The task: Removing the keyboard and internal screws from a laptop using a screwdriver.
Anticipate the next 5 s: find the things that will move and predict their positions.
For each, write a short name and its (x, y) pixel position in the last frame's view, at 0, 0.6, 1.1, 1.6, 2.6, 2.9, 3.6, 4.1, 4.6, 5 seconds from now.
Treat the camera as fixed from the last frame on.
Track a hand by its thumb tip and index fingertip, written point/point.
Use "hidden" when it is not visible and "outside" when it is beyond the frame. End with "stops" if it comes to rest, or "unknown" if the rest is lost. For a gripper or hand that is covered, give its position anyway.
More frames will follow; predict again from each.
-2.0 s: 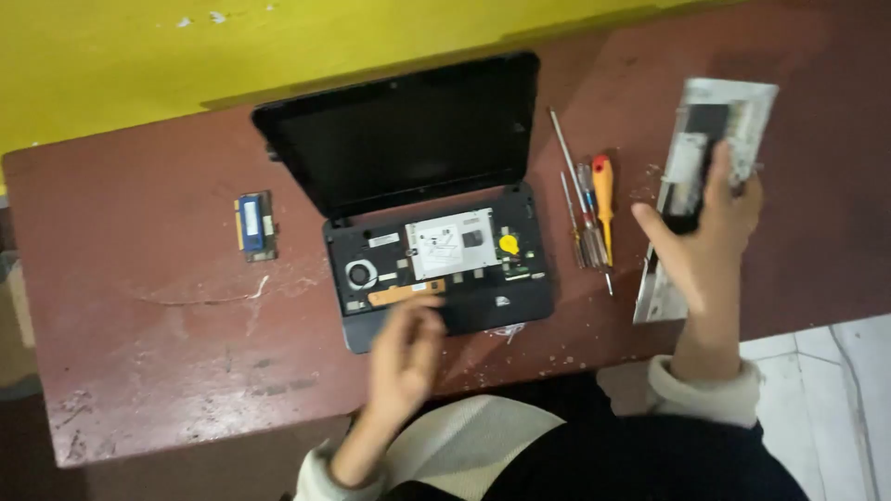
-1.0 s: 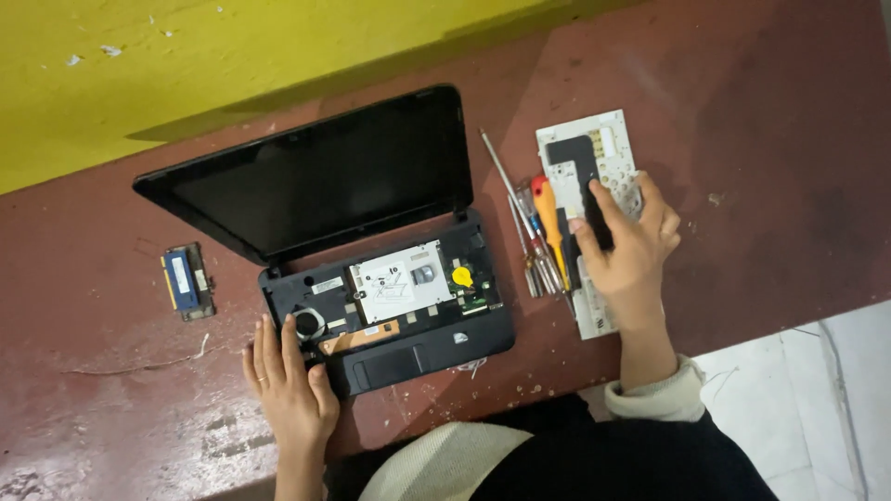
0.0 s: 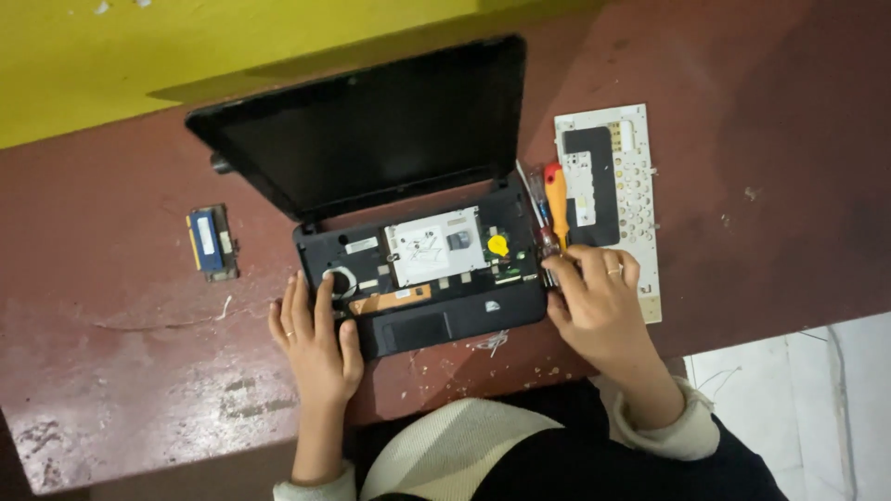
orange screwdriver with red cap: (560, 212) (560, 212) (560, 212) (560, 212) (560, 212) (560, 212) (558, 217) (574, 248) (539, 257) (543, 250)
small screwdriver with brownish handle: (547, 253) (606, 298) (695, 195) (539, 147) (538, 100) (521, 132) hidden hidden hidden hidden
right hand: (550, 288)/(546, 262) (636, 300)/(630, 284) (736, 142)/(742, 120) (534, 126)/(531, 124) (560, 84)/(554, 79) (528, 124)/(535, 113) (539, 195)/(555, 181) (583, 238)/(621, 234) (513, 255)/(555, 256) (522, 249)/(565, 252)

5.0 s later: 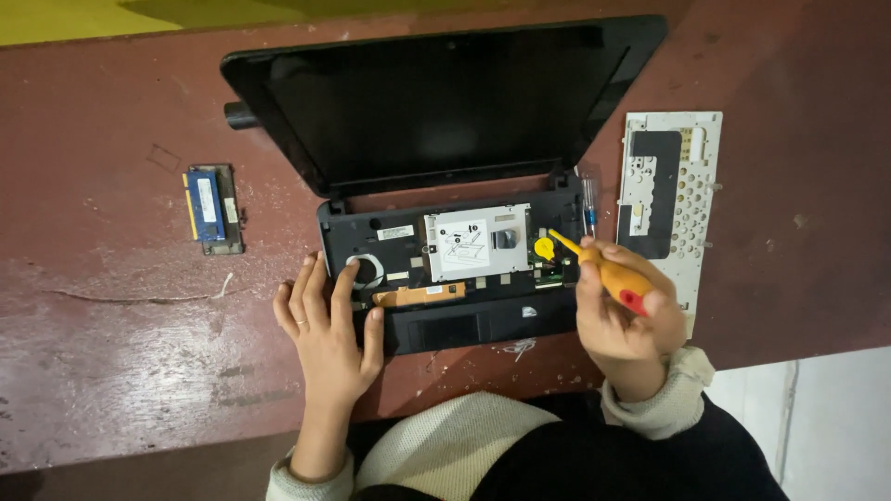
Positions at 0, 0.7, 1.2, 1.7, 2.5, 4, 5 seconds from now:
orange screwdriver with red cap: (604, 270) (740, 299) (695, 290) (682, 285) (633, 265) (589, 268) (566, 258)
right hand: (578, 264)/(648, 284) (767, 264)/(800, 246) (708, 259)/(732, 242) (703, 252)/(734, 230) (626, 255)/(715, 255) (576, 266)/(625, 284) (558, 258)/(581, 239)

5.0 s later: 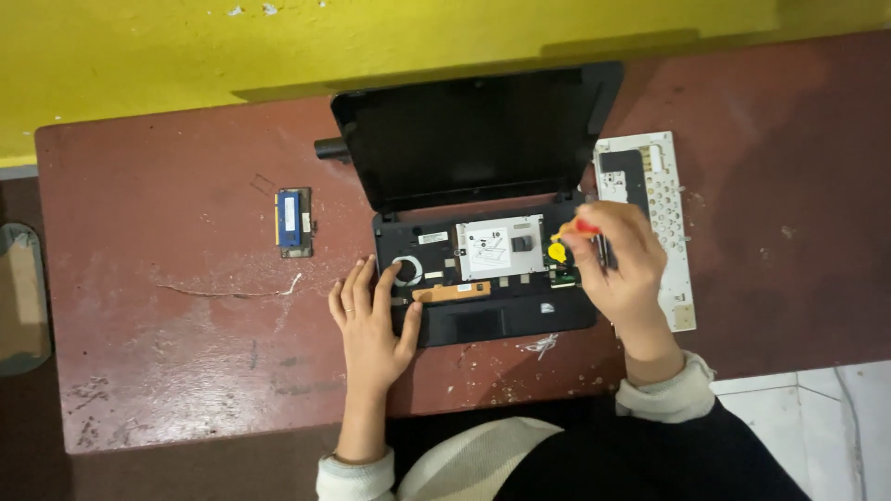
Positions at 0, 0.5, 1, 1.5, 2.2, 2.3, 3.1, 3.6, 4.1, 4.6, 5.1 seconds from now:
orange screwdriver with red cap: (571, 230) (570, 249) (578, 230) (575, 230) (580, 223) (582, 219) (584, 241) (578, 239) (579, 234) (558, 217) (540, 205)
left hand: (422, 303)/(400, 266) (453, 316)/(417, 255) (574, 246)/(587, 222) (575, 241)/(587, 219) (583, 245)/(579, 217) (573, 234)/(591, 213) (578, 255)/(576, 230) (583, 253)/(575, 227) (580, 249)/(576, 226) (570, 234)/(565, 217) (553, 219)/(549, 204)
right hand: (565, 230)/(580, 210) (567, 249)/(558, 234) (585, 246)/(583, 236) (568, 243)/(583, 212) (582, 227)/(602, 194) (592, 220)/(605, 197) (575, 237)/(577, 222) (571, 249)/(583, 223) (581, 242)/(589, 215) (615, 206)/(610, 173) (544, 242)/(550, 231)

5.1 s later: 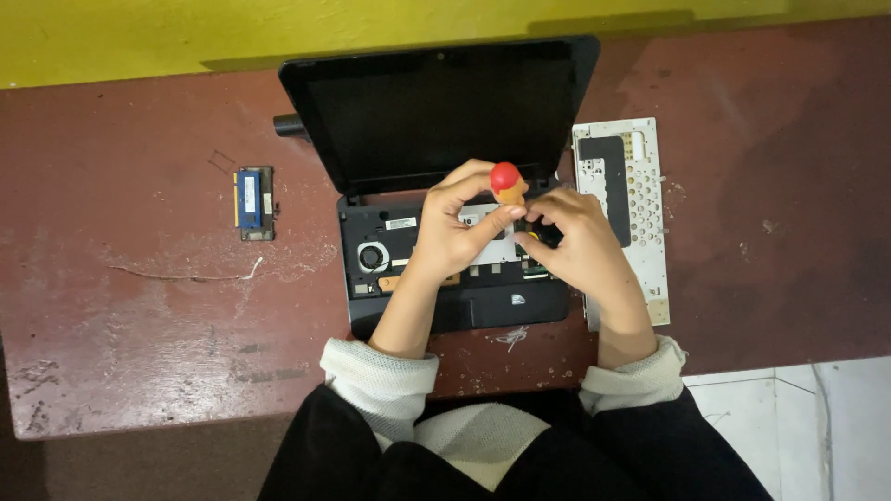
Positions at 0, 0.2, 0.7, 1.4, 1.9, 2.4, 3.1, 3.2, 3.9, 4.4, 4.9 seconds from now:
orange screwdriver with red cap: (511, 193) (508, 193) (507, 213) (561, 257) (612, 260) (590, 258) (581, 246) (576, 255) (569, 253) (570, 240) (573, 243)
tiny black screw: hidden (521, 222) (617, 261) (624, 256) hidden hidden hidden hidden hidden hidden hidden
left hand: (524, 209)/(521, 192) (522, 209)/(518, 196) (527, 228)/(523, 217) (575, 277)/(585, 264) (512, 224)/(519, 199) (508, 214)/(512, 209) (510, 211)/(512, 209) (507, 212)/(511, 209) (522, 240)/(553, 227) (518, 249)/(557, 237) (521, 241)/(557, 225)
right hand: (519, 232)/(525, 220) (522, 226)/(527, 225) (618, 265)/(619, 261) (602, 319)/(656, 246) (601, 261)/(641, 241) (575, 257)/(602, 245) (592, 242)/(589, 222) (582, 257)/(562, 248) (567, 257)/(584, 245) (592, 245)/(585, 217) (610, 257)/(581, 251)

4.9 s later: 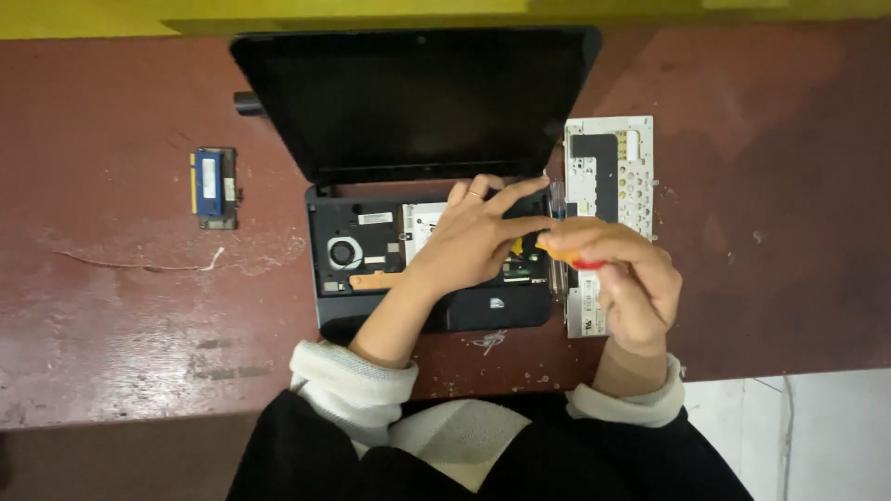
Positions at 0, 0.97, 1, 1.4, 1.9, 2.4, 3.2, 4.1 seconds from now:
orange screwdriver with red cap: (567, 253) (588, 238) (588, 240) (584, 249) (587, 236) (586, 240) (567, 219) (503, 245)
left hand: (510, 240)/(549, 226) (508, 239)/(549, 227) (508, 240)/(549, 227) (547, 245)/(580, 226) (587, 264)/(584, 231) (576, 256)/(588, 238) (574, 246)/(573, 231) (526, 268)/(521, 256)
right hand: (605, 270)/(575, 262) (616, 255)/(606, 239) (605, 261)/(605, 242) (615, 257)/(591, 258) (599, 246)/(594, 221) (599, 245)/(594, 228) (577, 243)/(593, 199) (540, 245)/(544, 246)

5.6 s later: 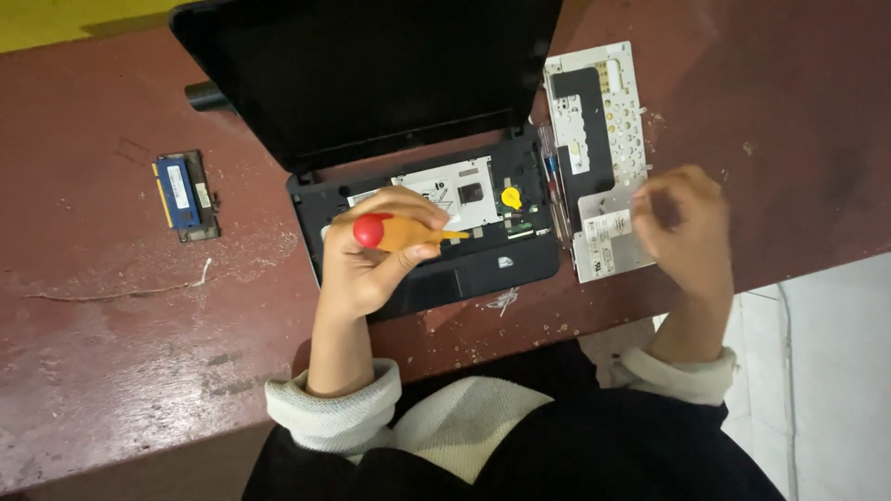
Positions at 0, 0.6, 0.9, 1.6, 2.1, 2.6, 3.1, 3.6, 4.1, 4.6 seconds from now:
orange screwdriver with red cap: (408, 234) (595, 279) (704, 245) (691, 228) (688, 224) (701, 230) (713, 220) (736, 242) (574, 255) (554, 258)
tiny black screw: hidden hidden (608, 219) (598, 196) (599, 209) (617, 213) hidden hidden hidden hidden
left hand: (441, 251)/(438, 232) (499, 299)/(494, 234) (482, 273)/(470, 230) (475, 270)/(468, 231) (487, 256)/(483, 228) (615, 221)/(616, 215) (572, 194)/(578, 202) (563, 221)/(576, 196) (472, 290)/(463, 258) (469, 286)/(457, 255)
right hand: (635, 200)/(638, 197) (596, 274)/(593, 267) (737, 224)/(761, 242) (726, 214)/(744, 229) (725, 210)/(730, 221) (744, 216)/(742, 228) (761, 210)/(754, 218) (797, 235)/(803, 238) (563, 243)/(603, 250) (539, 239)/(578, 253)

